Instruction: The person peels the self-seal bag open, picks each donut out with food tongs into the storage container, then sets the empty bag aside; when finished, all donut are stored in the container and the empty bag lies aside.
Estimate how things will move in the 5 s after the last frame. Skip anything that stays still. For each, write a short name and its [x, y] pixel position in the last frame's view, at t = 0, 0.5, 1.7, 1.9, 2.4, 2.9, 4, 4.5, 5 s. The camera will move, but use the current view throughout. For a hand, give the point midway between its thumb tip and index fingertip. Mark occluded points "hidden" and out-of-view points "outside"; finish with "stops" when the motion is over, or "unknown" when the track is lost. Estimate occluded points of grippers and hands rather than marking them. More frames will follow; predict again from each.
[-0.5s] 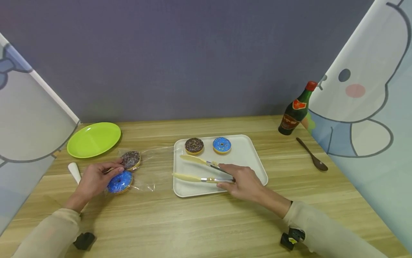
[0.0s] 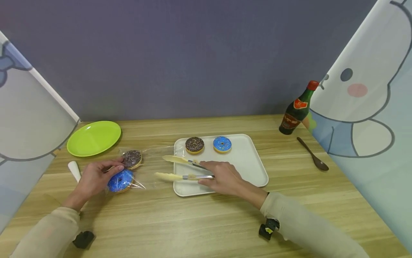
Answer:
yellow-tipped food tongs: [189, 170] [172, 167] [166, 166] [167, 167] [166, 166] [165, 166] [196, 177] [220, 177] [229, 177]
chocolate sprinkled donut: [132, 159] [132, 159] [132, 159] [132, 159] [132, 159] [136, 160] [162, 169] [186, 166] [197, 166]
right hand: [198, 175] [179, 172] [172, 173] [173, 173] [173, 171] [172, 171] [206, 183] [233, 186] [242, 186]

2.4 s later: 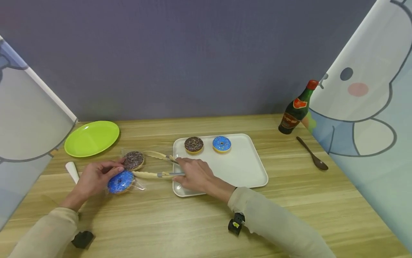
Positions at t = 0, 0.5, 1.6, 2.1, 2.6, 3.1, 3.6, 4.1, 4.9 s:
yellow-tipped food tongs: [165, 167] [164, 166] [195, 177] [220, 178] [229, 177] [229, 177] [221, 177] [196, 172] [166, 174]
chocolate sprinkled donut: [134, 161] [135, 161] [161, 170] [185, 167] [197, 166] stops
right hand: [172, 171] [172, 171] [206, 183] [233, 186] [242, 186] [242, 186] [235, 185] [207, 179] [174, 178]

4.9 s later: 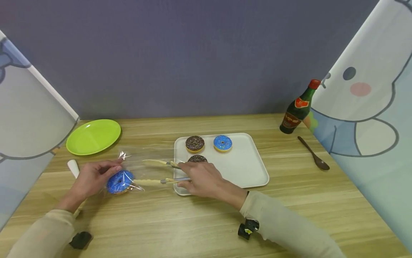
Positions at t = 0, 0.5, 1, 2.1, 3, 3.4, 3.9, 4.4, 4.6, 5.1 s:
yellow-tipped food tongs: [167, 173] [162, 177] [157, 177] [167, 176] [196, 179] [205, 183] [226, 194] [254, 197] [261, 188] [262, 180]
blue frosted donut: [120, 182] [120, 182] [120, 182] [131, 178] [158, 177] [166, 180] [184, 189] [212, 186] [221, 173] [225, 165]
right hand: [175, 178] [170, 179] [166, 180] [176, 179] [208, 185] [219, 189] [241, 202] [273, 208] [279, 200] [278, 191]

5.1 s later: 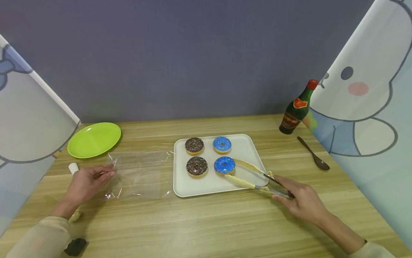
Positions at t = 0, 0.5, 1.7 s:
yellow-tipped food tongs: [261, 181] [263, 180] [287, 161]
right hand: [277, 191] [280, 189] [296, 170]

